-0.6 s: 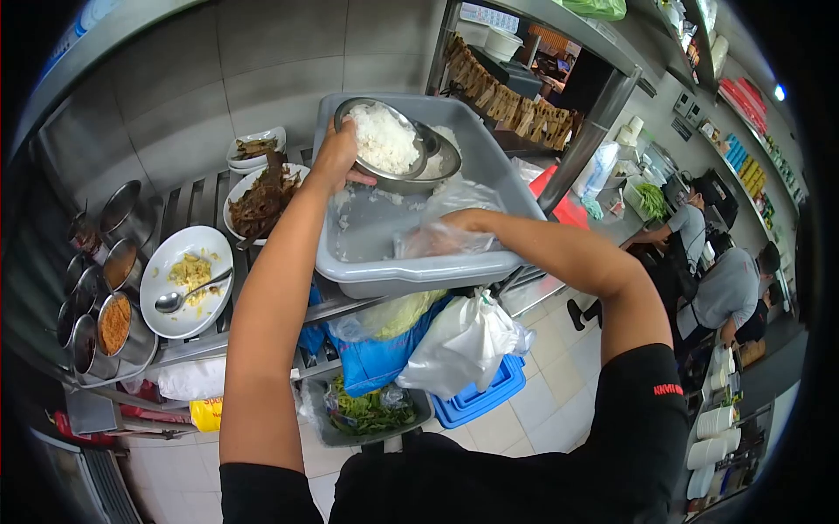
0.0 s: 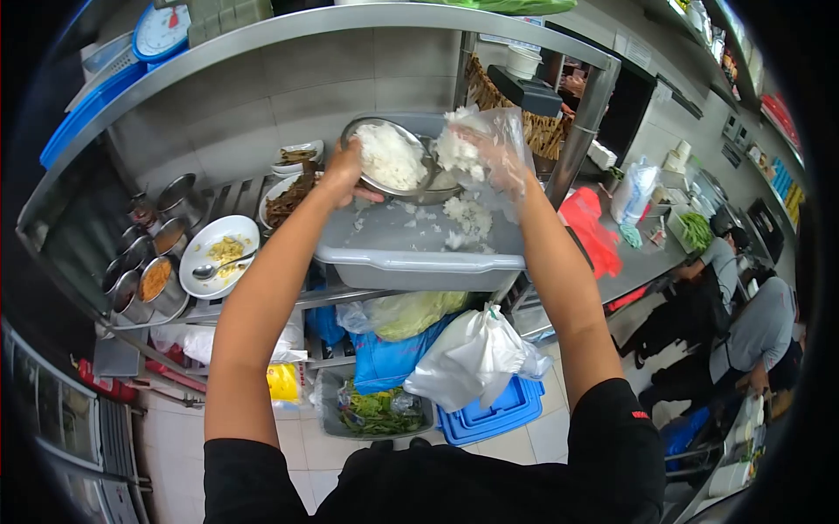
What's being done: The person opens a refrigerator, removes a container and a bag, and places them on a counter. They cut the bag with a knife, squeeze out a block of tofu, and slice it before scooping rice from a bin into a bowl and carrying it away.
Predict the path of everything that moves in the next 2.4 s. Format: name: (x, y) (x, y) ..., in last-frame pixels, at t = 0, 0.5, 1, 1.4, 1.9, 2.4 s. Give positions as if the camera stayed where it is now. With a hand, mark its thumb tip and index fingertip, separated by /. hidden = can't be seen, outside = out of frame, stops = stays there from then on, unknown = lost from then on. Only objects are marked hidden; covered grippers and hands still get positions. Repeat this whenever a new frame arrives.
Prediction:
steel bowl of white rice: (388, 157) (414, 186) (314, 248) (213, 496) hidden hidden
left hand: (357, 136)/(357, 140) (383, 168)/(392, 172) (246, 244)/(295, 229) (187, 503)/(194, 483) unknown
right hand: (466, 118)/(448, 136) (446, 125)/(419, 133) (307, 185)/(290, 167) (210, 507)/(201, 503) (142, 512)/(149, 514) outside

